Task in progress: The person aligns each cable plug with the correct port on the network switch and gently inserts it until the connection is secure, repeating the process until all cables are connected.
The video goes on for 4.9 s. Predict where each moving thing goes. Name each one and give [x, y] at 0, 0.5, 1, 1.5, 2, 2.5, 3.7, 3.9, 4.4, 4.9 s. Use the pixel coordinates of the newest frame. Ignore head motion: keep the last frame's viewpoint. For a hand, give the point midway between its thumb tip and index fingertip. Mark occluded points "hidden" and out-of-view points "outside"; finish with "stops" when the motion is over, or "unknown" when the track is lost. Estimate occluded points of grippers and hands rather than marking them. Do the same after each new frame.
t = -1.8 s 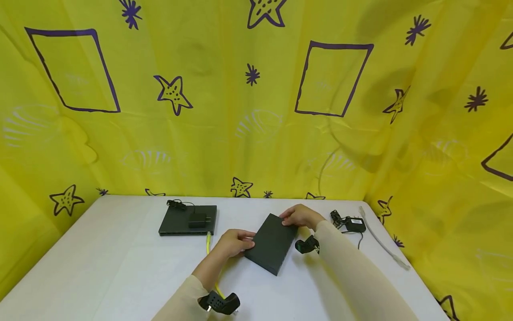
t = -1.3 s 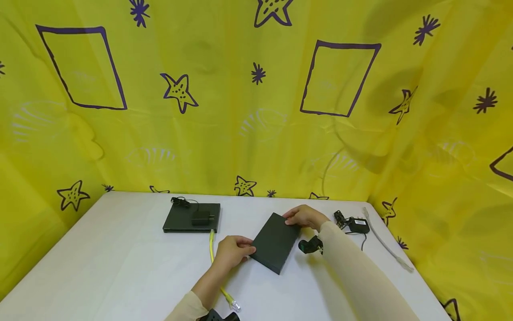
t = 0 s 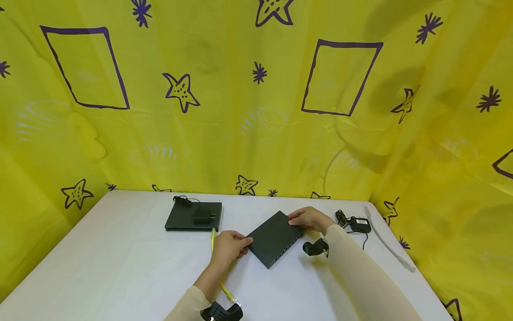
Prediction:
left hand: [252, 243] [254, 244] [252, 241] [249, 235] [248, 232] [249, 231] [250, 230] [251, 229] [251, 226] [250, 225]

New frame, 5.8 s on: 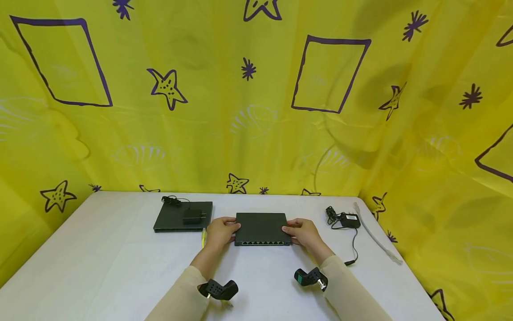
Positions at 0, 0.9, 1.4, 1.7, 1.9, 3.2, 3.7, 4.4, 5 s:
black network switch: [262, 229] [262, 227] [261, 221] [261, 217] stops
left hand: [242, 224] [243, 223] [242, 217] [242, 214] stops
right hand: [288, 228] [288, 226] [287, 220] [286, 216] [286, 214] [299, 222] [338, 234] [352, 254] [353, 264]

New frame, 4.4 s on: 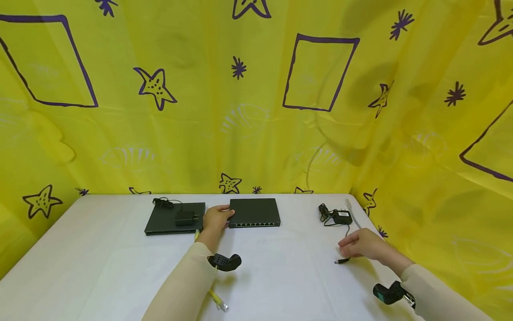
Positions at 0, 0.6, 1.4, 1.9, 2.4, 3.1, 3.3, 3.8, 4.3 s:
right hand: [344, 251] [346, 260] [345, 263] [345, 263] [338, 255] [325, 247] [322, 246] [314, 244] [305, 243]

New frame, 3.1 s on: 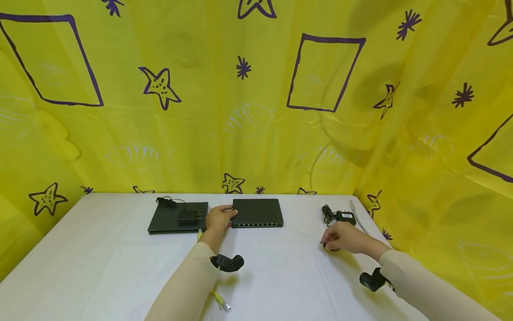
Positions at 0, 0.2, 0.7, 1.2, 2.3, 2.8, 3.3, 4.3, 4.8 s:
right hand: [329, 248] [325, 247] [317, 245] [308, 244] [292, 237] [287, 236] [285, 233] stops

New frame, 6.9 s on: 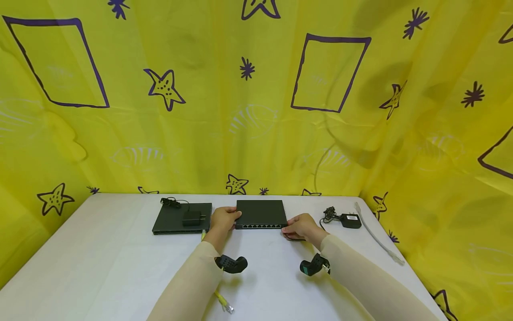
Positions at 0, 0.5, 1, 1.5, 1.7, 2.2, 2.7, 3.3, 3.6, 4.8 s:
right hand: [288, 230] [288, 229] [291, 224] [314, 207] [326, 202] [352, 206] [362, 215] [359, 220] stops

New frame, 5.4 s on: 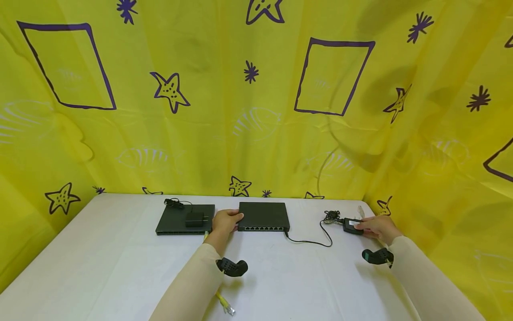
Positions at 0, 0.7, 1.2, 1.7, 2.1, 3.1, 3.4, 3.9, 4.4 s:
black power adapter with cord: [350, 226] [348, 225] [346, 224] [338, 219] [334, 218] [319, 214] [313, 213] [305, 212] [298, 210]
right hand: [365, 224] [361, 224] [360, 223] [355, 220] [351, 217] [333, 212] [328, 212] [320, 210] [313, 207]

